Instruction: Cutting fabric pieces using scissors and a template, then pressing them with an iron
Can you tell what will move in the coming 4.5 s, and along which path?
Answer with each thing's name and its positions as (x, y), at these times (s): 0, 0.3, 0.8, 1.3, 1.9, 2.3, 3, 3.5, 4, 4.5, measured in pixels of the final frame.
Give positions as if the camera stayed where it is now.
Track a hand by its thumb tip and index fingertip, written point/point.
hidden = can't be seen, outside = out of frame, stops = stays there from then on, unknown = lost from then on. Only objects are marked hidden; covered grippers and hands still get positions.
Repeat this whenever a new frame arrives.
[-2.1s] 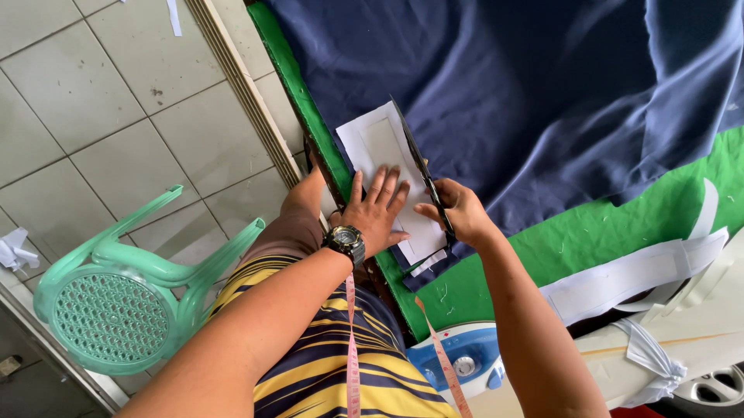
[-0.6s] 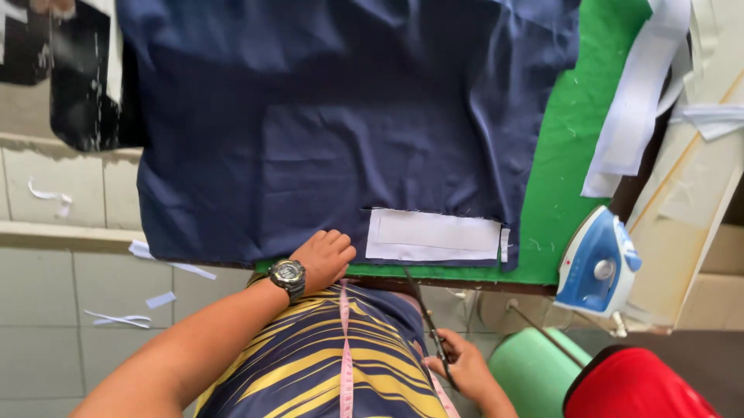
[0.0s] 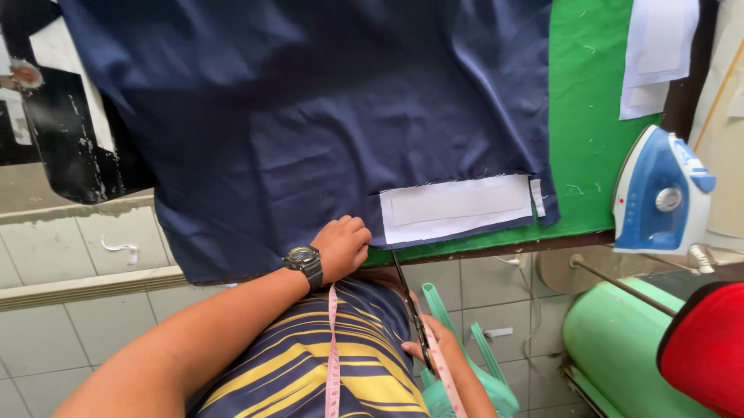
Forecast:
black tailor scissors: (413, 311) (400, 300) (392, 294) (380, 266) (391, 282) (497, 318) (646, 215) (651, 205) (722, 171) (677, 208)
large navy fabric: (320, 104) (324, 107) (327, 108) (330, 114) (317, 92) (332, 70) stops
white rectangular template with navy backing: (456, 208) (456, 208) (456, 208) (456, 208) (456, 208) (453, 208) (450, 209) (457, 212) (419, 240) (376, 243)
small navy and white fabric scrap: (539, 199) (539, 199) (539, 199) (539, 199) (539, 199) (539, 199) (539, 199) (539, 199) (533, 193) (476, 180)
left hand: (366, 245)/(363, 246) (370, 257)/(362, 245) (359, 246)/(358, 246) (361, 249)/(356, 247) (374, 249)/(361, 241) (392, 214)/(380, 216) (375, 211)/(372, 210) (410, 215)/(378, 212) (404, 256)/(402, 254) (359, 257)/(355, 257)
right hand: (404, 345)/(411, 320) (382, 326)/(391, 300) (377, 321)/(385, 305) (363, 296)/(374, 277) (384, 314)/(391, 292) (463, 340)/(472, 330) (548, 258)/(555, 247) (549, 251)/(555, 240) (566, 212)/(583, 206) (519, 259)/(505, 214)

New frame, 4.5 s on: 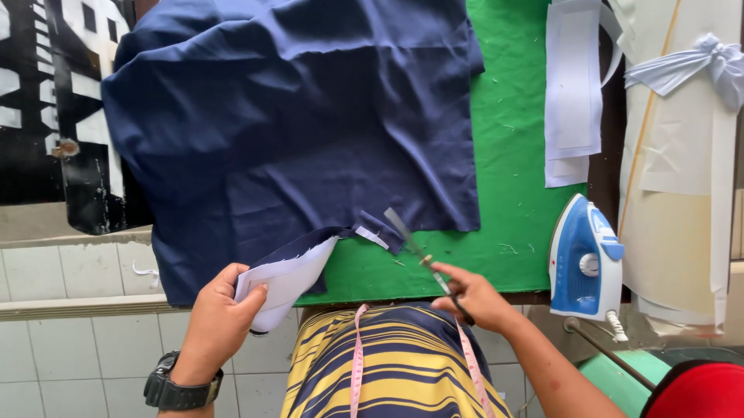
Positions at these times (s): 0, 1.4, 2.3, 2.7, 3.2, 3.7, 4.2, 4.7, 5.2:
black tailor scissors: (428, 262) (429, 315) (418, 258) stops
large navy fabric: (302, 128) (302, 128) (302, 128) (302, 128) (302, 128) (313, 118) (320, 111) (319, 113) (278, 81)
white rectangular template with navy backing: (285, 279) (209, 277) (398, 301) (388, 244) (560, 111) (552, 50) stops
small navy and white fabric scrap: (375, 233) (341, 291) stops
left hand: (262, 288)/(260, 288) (169, 299)/(171, 295) (356, 346)/(361, 323) (363, 187)/(369, 177) (319, 250)/(307, 238) (270, 288)/(259, 299) (303, 258)/(302, 269) (279, 258)/(280, 259) (24, 224)/(22, 218)
right hand: (434, 307)/(430, 264) (449, 339)/(420, 310) (478, 240)/(475, 228) (412, 281)/(407, 275) (563, 96)/(570, 93) unknown

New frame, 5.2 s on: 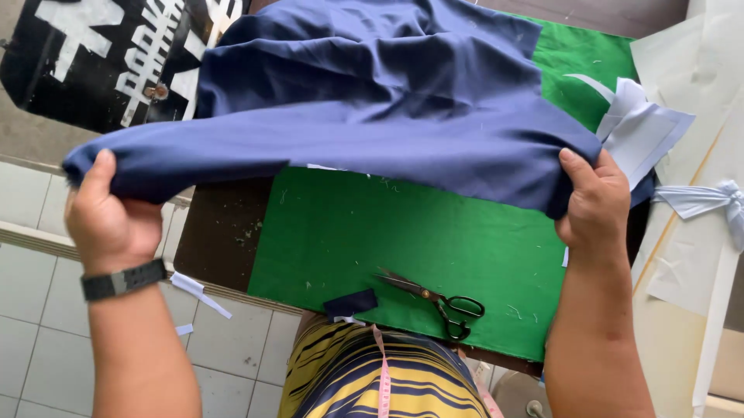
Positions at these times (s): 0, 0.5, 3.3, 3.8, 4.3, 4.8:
large navy fabric: (372, 104) (360, 150) (355, 153) stops
long white interfacing strip: (595, 86) (595, 86) (658, 11) outside (367, 244) (382, 272)
left hand: (118, 153)/(114, 146) (233, 254)/(223, 266) unknown
right hand: (559, 147)/(566, 147) (479, 241)/(482, 241) (668, 33)/(666, 31) outside unknown

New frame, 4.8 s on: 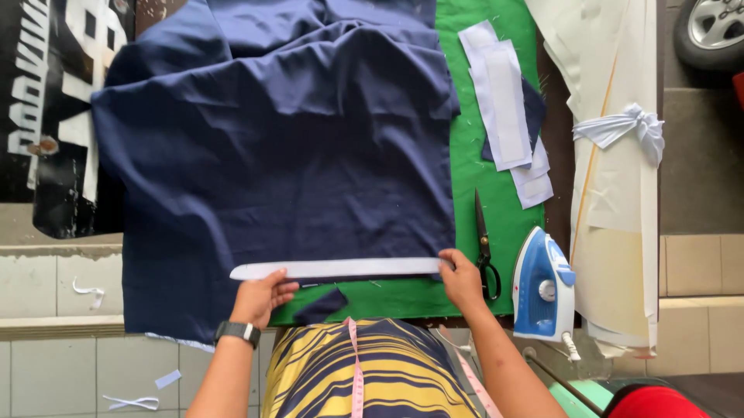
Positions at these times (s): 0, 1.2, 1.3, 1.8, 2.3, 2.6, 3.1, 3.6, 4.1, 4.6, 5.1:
long white interfacing strip: (339, 268) (340, 259) (341, 260) (340, 259) (334, 242) (337, 252) (362, 261) (360, 259) stops
blue and white iron: (543, 287) (543, 287) (543, 287) (543, 287) (543, 287) (543, 287) (543, 287) (543, 287) (577, 299) (671, 331) (587, 306)
left hand: (285, 270)/(285, 274) (276, 265)/(274, 267) (276, 265)/(274, 267) (275, 265)/(272, 267) (264, 270)/(262, 269) (298, 262)/(307, 229) (271, 266)/(272, 270) (264, 271)/(260, 271) stops
right hand: (441, 265)/(440, 254) (468, 269)/(472, 261) (468, 274)/(471, 265) (442, 280)/(458, 263) (435, 266)/(434, 259) (442, 269)/(434, 263) (450, 262)/(451, 254) (477, 253)/(490, 255) (587, 287)/(599, 284) (739, 359)/(715, 303) (629, 307)/(592, 306)

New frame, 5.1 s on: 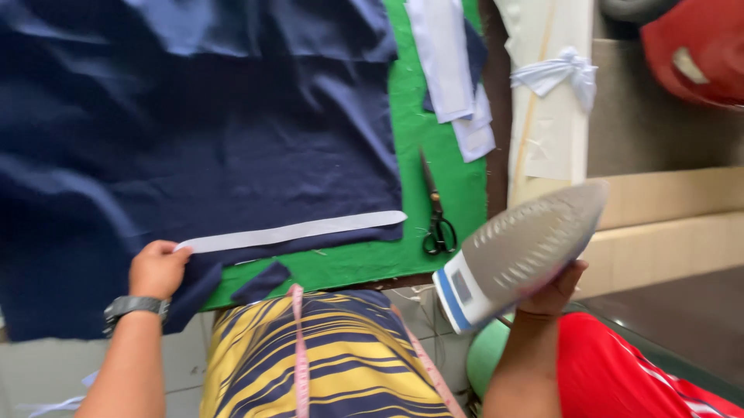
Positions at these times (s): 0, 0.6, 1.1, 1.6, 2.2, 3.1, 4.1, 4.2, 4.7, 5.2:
long white interfacing strip: (292, 231) (277, 234) (238, 237) (194, 242) (169, 243) (230, 244) stops
blue and white iron: (523, 255) (371, 228) (341, 228) (301, 232) (292, 234) (235, 239) (200, 246) (235, 240) (245, 241) (211, 246)
left hand: (189, 249)/(182, 253) (192, 246)/(186, 248) (185, 245)/(185, 248) (184, 247)/(184, 249) (182, 247)/(184, 250) (167, 295)/(127, 249) (172, 301)/(118, 254) stops
right hand: (559, 252)/(528, 255) (357, 247)/(356, 216) (325, 252)/(320, 219) (277, 260)/(274, 226) (271, 262)/(266, 225) (210, 270)/(206, 231) (177, 276)/(174, 238) (214, 270)/(208, 232) (219, 268)/(216, 232) (176, 274)/(176, 239)

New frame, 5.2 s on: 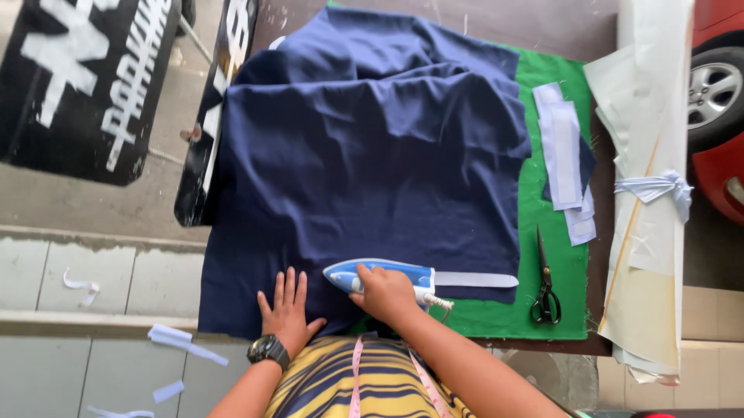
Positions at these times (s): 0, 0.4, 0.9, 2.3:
blue and white iron: (379, 280) (396, 280) (395, 279) (410, 275)
right hand: (354, 298)/(360, 269) (372, 298)/(379, 274) (368, 296)/(373, 268) (383, 291)/(390, 260)

